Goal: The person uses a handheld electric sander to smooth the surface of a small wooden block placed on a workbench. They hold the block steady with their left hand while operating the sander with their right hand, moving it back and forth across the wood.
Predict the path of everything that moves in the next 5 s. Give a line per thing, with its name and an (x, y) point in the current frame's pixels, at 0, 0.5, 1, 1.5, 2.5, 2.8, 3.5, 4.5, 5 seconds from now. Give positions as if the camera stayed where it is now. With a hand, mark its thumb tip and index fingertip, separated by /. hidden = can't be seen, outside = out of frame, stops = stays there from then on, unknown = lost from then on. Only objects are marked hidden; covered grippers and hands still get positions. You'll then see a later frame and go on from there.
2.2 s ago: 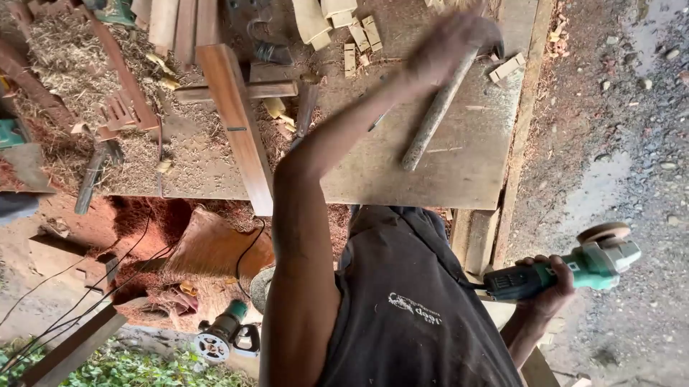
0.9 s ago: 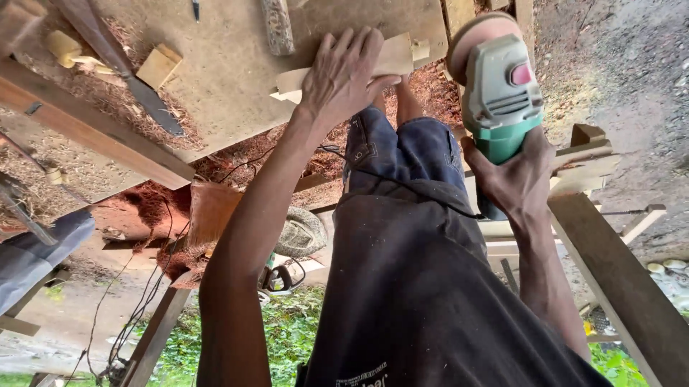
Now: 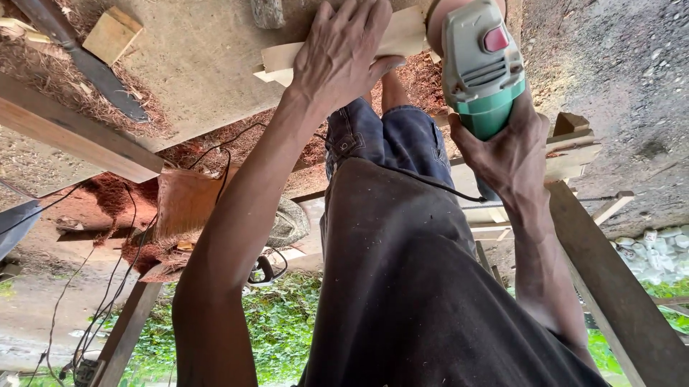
green and grey electric disc sander: (483, 88) (503, 86) (481, 81) (481, 83) (493, 86) (504, 84) (489, 99) (491, 79) (480, 72)
left hand: (413, 57)/outside (409, 57)/outside (410, 56)/outside (410, 58)/outside (409, 57)/outside (409, 57)/outside (412, 58)/(382, 26) unknown
right hand: (449, 116)/(496, 82) (465, 113)/(508, 97) (451, 113)/(491, 92) (452, 112)/(492, 75) (455, 113)/(497, 95) (463, 112)/(501, 94) (454, 124)/(495, 111) (449, 104)/(494, 86) (445, 98)/(488, 82)

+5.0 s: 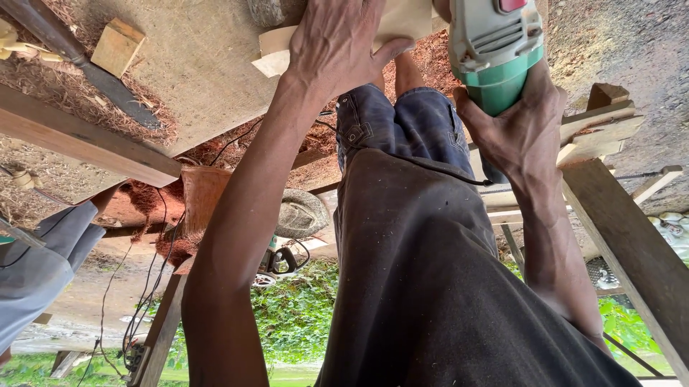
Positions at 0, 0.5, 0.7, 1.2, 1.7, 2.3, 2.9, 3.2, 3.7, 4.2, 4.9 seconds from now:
green and grey electric disc sander: (496, 58) (556, 60) (560, 82) (499, 107) (491, 106) (513, 108) (491, 107) (503, 105) (494, 108) (501, 103) (511, 99)
right hand: (458, 89)/(505, 69) (503, 97)/(546, 80) (503, 117)/(549, 106) (466, 133)/(513, 99) (461, 133)/(504, 99) (474, 134)/(516, 120) (463, 132)/(505, 107) (468, 132)/(508, 114) (462, 134)/(504, 109) (465, 128)/(507, 110) (468, 124)/(506, 111)

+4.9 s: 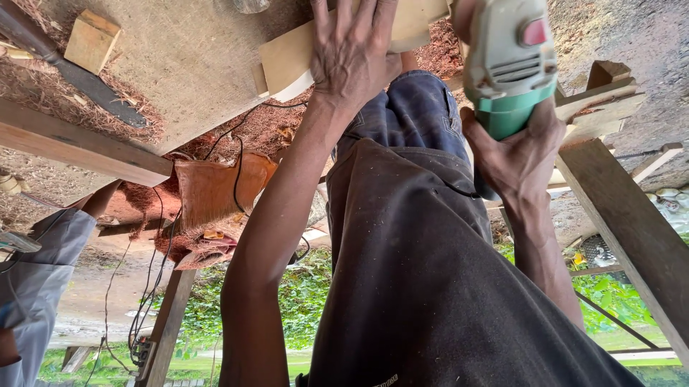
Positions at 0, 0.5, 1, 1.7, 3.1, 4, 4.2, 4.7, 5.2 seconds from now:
green and grey electric disc sander: (511, 84) (520, 83) (493, 93) (509, 91) (525, 41) (550, 32) (541, 35) (537, 37) (526, 40)
pale curved wooden block with tenons: (349, 40) (350, 41) (350, 48) (352, 46) (350, 16) stops
left hand: (396, 49)/outside (412, 54)/outside (420, 61)/outside (421, 61)/outside (409, 29)/outside stops
right hand: (466, 112)/(507, 97) (475, 116)/(514, 99) (457, 122)/(500, 106) (471, 118)/(508, 106) (480, 85)/(531, 61) (498, 75)/(547, 51) (495, 79)/(548, 59) (492, 81)/(542, 56) (485, 84)/(536, 50)

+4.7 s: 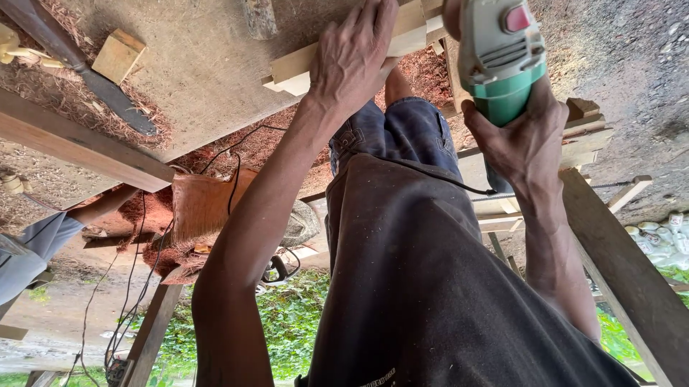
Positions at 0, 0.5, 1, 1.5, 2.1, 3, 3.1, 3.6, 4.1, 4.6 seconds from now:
green and grey electric disc sander: (502, 70) (493, 72) (488, 84) (517, 71) (484, 60) (495, 110) (488, 110) (480, 109) (492, 107) (494, 107)
pale curved wooden block with tenons: (351, 47) (353, 47) (355, 59) (353, 42) (350, 40) (358, 68) stops
left hand: (400, 58)/outside (400, 59)/outside (393, 51)/(394, 23) (409, 55)/outside (408, 55)/outside (399, 80)/(380, 25) (398, 79)/(380, 26) (404, 84)/(381, 26) stops
right hand: (466, 104)/(507, 86) (461, 106)/(502, 81) (457, 118)/(496, 96) (475, 104)/(516, 89) (452, 94)/(493, 76) (464, 140)/(500, 119) (459, 140)/(497, 121) (453, 136)/(488, 114) (462, 138)/(502, 131) (462, 136)/(499, 125)

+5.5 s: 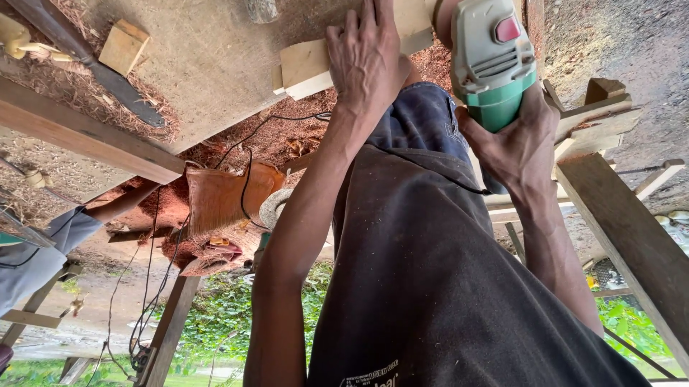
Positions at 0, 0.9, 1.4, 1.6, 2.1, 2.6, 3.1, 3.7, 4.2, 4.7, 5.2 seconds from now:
green and grey electric disc sander: (493, 78) (500, 85) (493, 88) (517, 87) (640, 61) outside outside (547, 99) (492, 89) (484, 84) (500, 82)
pale curved wooden block with tenons: (358, 46) (361, 57) (361, 56) (364, 56) (425, 7) (358, 44) (379, 45) (351, 49) stops
left hand: (392, 54)/outside (393, 51)/(385, 12) (388, 41)/(385, 9) (415, 67)/(387, 9) (457, 2)/outside (307, 77)/(262, 69) (421, 56)/outside (376, 58)/(374, 21) (374, 37)/(370, 7) (370, 28)/(369, 13) (377, 38)/(369, 7)
right hand: (460, 109)/(502, 96) (468, 119)/(508, 98) (465, 119)/(506, 91) (480, 119)/(518, 102) (583, 106)/(620, 77) (638, 166)/(642, 143) (642, 140)/(655, 135) (501, 143)/(545, 137) (464, 123)/(508, 98) (457, 120)/(502, 98) (469, 118)/(509, 96)

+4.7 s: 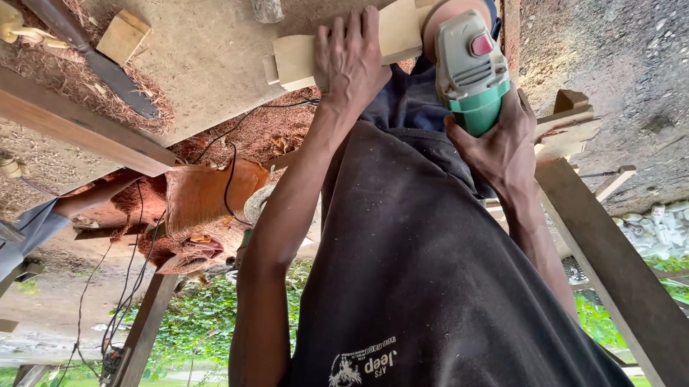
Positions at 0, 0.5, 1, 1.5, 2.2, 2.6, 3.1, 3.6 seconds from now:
green and grey electric disc sander: (473, 86) (487, 85) (472, 88) (489, 83) (471, 89) (489, 82) (471, 75) (506, 85)
left hand: (367, 28)/(366, 14) (372, 38)/(367, 8) (366, 26)/(365, 3) (382, 63)/(366, 9) (365, 26)/(367, 10) (367, 24)/outside (363, 23)/outside (365, 51)/(371, 18)
right hand: (448, 119)/(488, 100) (459, 117)/(495, 98) (446, 119)/(484, 96) (459, 114)/(495, 95) (447, 118)/(487, 89) (455, 112)/(495, 97) (443, 107)/(482, 85) (466, 114)/(499, 102)

